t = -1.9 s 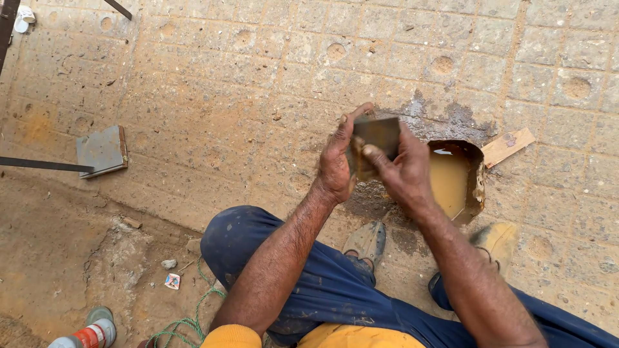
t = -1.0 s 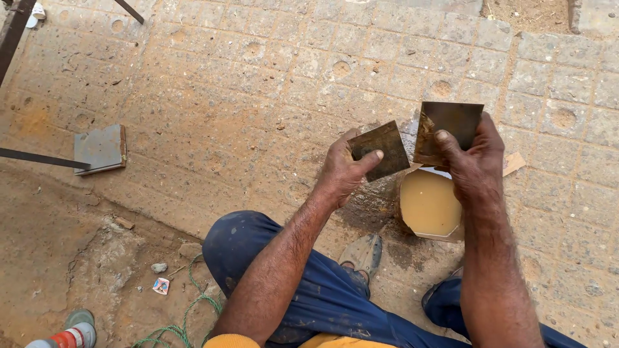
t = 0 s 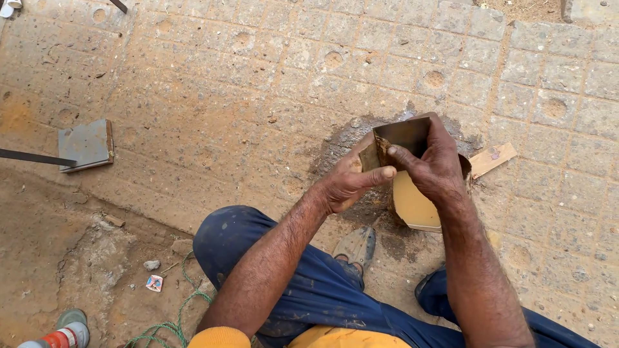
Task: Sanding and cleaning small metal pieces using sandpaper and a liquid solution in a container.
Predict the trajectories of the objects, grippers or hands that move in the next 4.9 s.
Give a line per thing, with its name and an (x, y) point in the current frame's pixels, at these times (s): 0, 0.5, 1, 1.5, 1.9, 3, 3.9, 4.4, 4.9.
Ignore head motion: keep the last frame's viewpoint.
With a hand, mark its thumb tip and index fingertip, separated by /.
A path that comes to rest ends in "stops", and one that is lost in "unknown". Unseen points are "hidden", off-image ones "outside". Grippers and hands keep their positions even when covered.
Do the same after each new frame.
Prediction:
dark square metal plate: (400, 140) (411, 139) (401, 145) (398, 148) (397, 150) (385, 155) (378, 156) (375, 155) (380, 150)
grey rectangular metal plate: (369, 157) (374, 153) hidden hidden hidden (383, 138) (366, 133) (364, 131) (358, 153)
left hand: (387, 165)/(392, 135) (401, 177)/(407, 126) (410, 176)/(407, 123) (407, 189)/(412, 136) (405, 192)/(399, 133) (388, 176)/(394, 135) (335, 120)/(381, 119) (341, 122)/(377, 121) (332, 120)/(370, 119)
right hand: (394, 150)/(407, 132) (392, 145)/(409, 132) (383, 160)/(397, 146) (382, 159)/(394, 142) (382, 158)/(394, 142) (374, 163)/(384, 155) (369, 160)/(383, 137) (367, 157)/(380, 137) (362, 160)/(377, 137)

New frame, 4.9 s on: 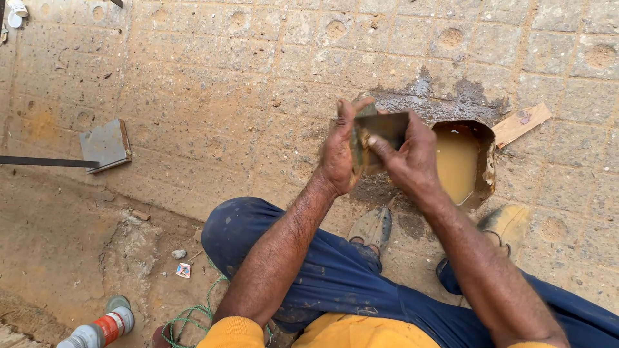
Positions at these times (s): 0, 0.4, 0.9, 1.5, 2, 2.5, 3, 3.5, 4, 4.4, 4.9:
dark square metal plate: (383, 130) (382, 134) (390, 125) (375, 140) (448, 88) (433, 97) (425, 114) (561, 29) (436, 100) (410, 72) (431, 81)
grey rectangular metal plate: (360, 135) (355, 128) (356, 126) (366, 121) (362, 117) (387, 112) (384, 108) (351, 56) (390, 90) (413, 105) (427, 122)
left hand: (329, 103)/(371, 98) (318, 103)/(365, 98) (321, 101)/(364, 96) (339, 107)/(374, 102) (352, 113)/(360, 102) (378, 113)/(371, 97) (377, 109)/(377, 94) (352, 74)/(346, 60) (368, 83)/(375, 70) (399, 99)/(401, 91) (423, 112)/(424, 106)
right hand: (364, 143)/(380, 117) (372, 140)/(388, 110) (369, 137)/(384, 113) (374, 135)/(390, 115) (461, 89)/(465, 72) (434, 110)/(429, 98) (429, 109)/(416, 110) (572, 30)/(580, 3) (432, 95)/(434, 90) (453, 74)/(485, 34) (450, 93)/(449, 86)

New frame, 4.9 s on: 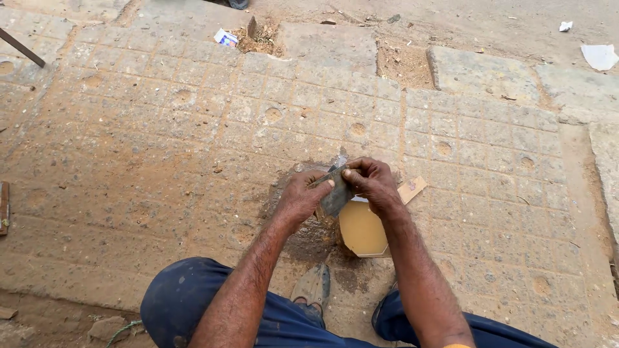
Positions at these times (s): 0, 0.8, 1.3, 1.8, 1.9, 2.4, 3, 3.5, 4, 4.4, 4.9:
dark square metal plate: (337, 161) (376, 173) (375, 168) (379, 155) (381, 155) (356, 166) (374, 155) (450, 106) (359, 172) (369, 188) hidden
grey rectangular metal plate: (335, 191) (353, 167) (355, 167) (352, 165) (345, 165) (329, 171) (303, 150) (318, 166) (335, 156) (333, 184) hidden
left hand: (332, 183)/(331, 180) (350, 196)/(356, 176) (353, 196)/(356, 168) (343, 177)/(341, 162) (333, 171)/(334, 159) (315, 161)/(318, 159) (298, 153)/(293, 143) (306, 161)/(308, 153) (330, 165)/(326, 154) (330, 180)/(329, 176) (365, 214)/(351, 208)
right hand: (346, 172)/(345, 168) (463, 125)/(453, 122) (423, 117)/(427, 94) (367, 174)/(359, 159) (380, 164)/(373, 152) (365, 159)/(365, 156) (375, 166)/(387, 159) (450, 105)/(452, 101) (367, 166)/(370, 161) (380, 186)/(380, 182) (369, 204)/(372, 203)

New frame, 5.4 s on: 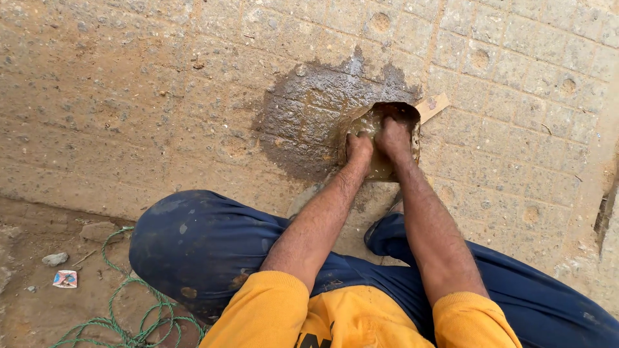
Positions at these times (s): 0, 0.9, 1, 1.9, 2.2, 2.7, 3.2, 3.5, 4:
grey rectangular metal plate: hidden hidden hidden (392, 151) (395, 158) (391, 155) (369, 155) hidden hidden
left hand: (364, 133)/(350, 136) (374, 135)/(367, 133) (375, 139)/(374, 131) (377, 141)/(375, 146) (379, 146)/(372, 153) (388, 158)/(385, 150) (361, 154)/(359, 150) (357, 149)/(356, 149) (371, 146)/(370, 140)
right hand: (379, 129)/(382, 128) (389, 130)/(389, 131) (397, 127)/(398, 127) (387, 154)/(401, 142) (388, 162)/(401, 146) (399, 158)/(402, 144) (379, 161)/(384, 149) (367, 152)/(371, 149) (370, 144)/(371, 143)

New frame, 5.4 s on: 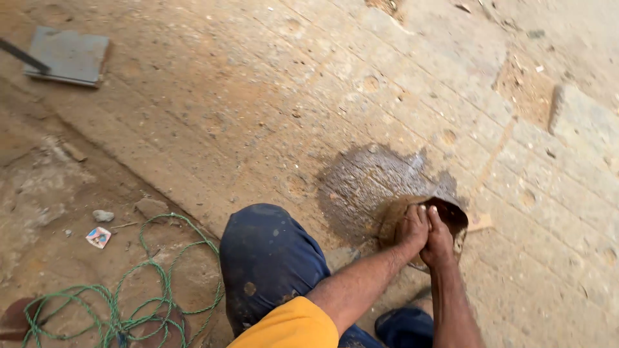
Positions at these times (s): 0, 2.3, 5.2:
left hand: (423, 208)/(420, 212) (453, 224)/(452, 236) unknown
right hand: (433, 209)/(420, 208) (442, 230)/(444, 223) (556, 250)/(562, 232)

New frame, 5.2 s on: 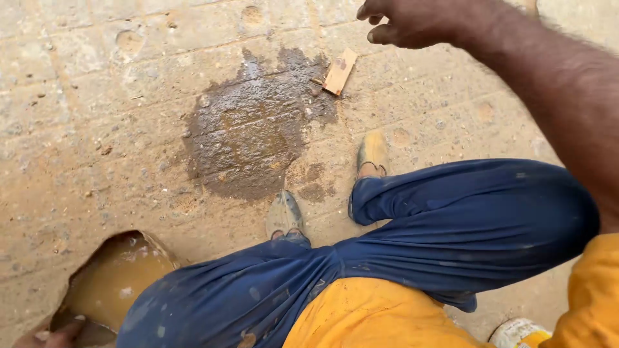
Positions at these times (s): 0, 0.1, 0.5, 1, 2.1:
cut-open brown container: hidden (97, 263) (243, 97) (376, 91) (500, 225)
right hand: (371, 39)/(368, 16) (377, 47)/(373, 23) (381, 89)/(375, 78) (412, 107)/(408, 104) (507, 252)/(507, 243)

